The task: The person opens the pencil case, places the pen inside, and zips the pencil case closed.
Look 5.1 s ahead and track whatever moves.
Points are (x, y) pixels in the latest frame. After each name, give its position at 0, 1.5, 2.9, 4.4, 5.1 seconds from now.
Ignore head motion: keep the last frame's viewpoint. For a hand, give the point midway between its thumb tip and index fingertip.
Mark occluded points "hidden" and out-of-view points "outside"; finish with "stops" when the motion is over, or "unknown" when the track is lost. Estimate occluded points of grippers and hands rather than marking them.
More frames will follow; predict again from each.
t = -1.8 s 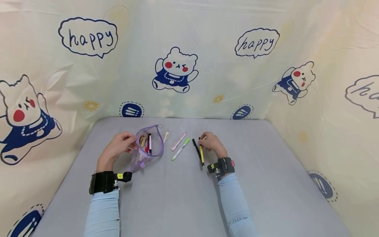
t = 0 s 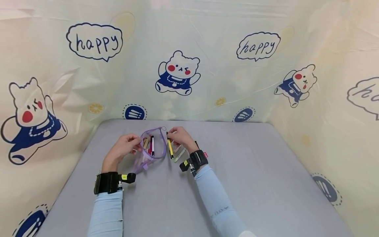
yellow pen with black cap: (170, 147) (153, 146) stops
black pen: (200, 154) (200, 154) (200, 154) (194, 145) (182, 143)
right hand: (161, 136) (155, 135) (192, 148) (188, 143) (176, 140)

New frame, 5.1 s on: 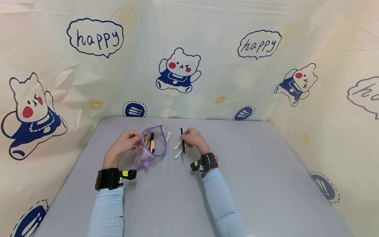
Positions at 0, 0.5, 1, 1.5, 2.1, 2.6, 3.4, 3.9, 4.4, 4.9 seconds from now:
black pen: (182, 141) (175, 141) (165, 141) (160, 140) (149, 140) stops
right hand: (177, 138) (168, 138) (159, 138) (156, 137) (148, 139) (159, 136) (173, 137) (177, 140) (178, 143) (177, 147)

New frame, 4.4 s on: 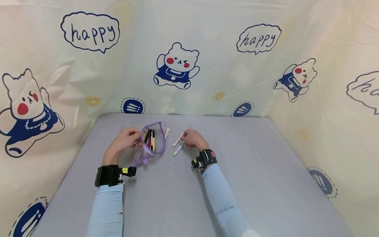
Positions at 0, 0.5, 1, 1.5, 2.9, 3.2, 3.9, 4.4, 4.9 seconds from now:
white pen with green cap: (179, 148) (179, 148) (181, 150) (183, 151) (162, 141) (157, 141) (150, 135) stops
right hand: (176, 140) (175, 144) (177, 144) (178, 144) (157, 136) (153, 135) (149, 135) (171, 133) (178, 135)

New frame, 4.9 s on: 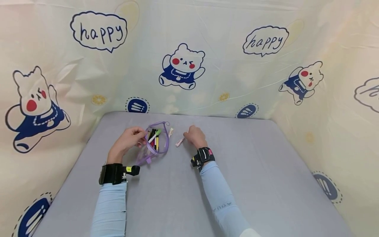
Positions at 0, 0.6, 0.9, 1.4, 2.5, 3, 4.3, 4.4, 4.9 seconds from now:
pale pink pen: (181, 141) (182, 142) (186, 142) (188, 137) (171, 139) (162, 138) (155, 140) stops
right hand: (182, 136) (180, 139) (180, 140) (182, 136) (165, 137) (157, 136) (162, 130) (163, 130) (167, 131)

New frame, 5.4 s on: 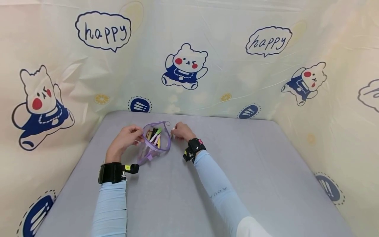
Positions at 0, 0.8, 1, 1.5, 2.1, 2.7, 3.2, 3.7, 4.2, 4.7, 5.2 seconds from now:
cream pen: (172, 135) (174, 138) (176, 138) (178, 137) (180, 137) (177, 139) (167, 138) (163, 136) (160, 141) stops
right hand: (168, 134) (169, 136) (170, 136) (172, 135) (175, 135) (171, 136) (161, 135) (158, 133) (153, 134) (162, 134) (167, 129)

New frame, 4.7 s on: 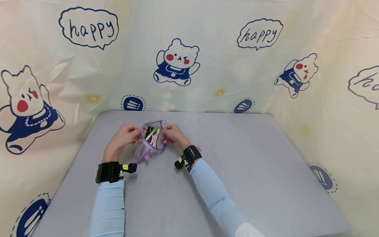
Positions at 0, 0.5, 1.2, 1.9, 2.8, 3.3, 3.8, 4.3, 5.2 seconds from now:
purple mesh pencil case: (150, 141) (150, 141) (152, 144) (153, 144) (155, 144) (156, 145) (157, 145) (158, 147) (159, 148)
left hand: (136, 131) (136, 132) (146, 137) (153, 116) (158, 125) stops
right hand: (155, 132) (161, 127) (161, 122) (164, 123) (163, 124) (165, 127) (165, 128) (165, 132) (162, 153)

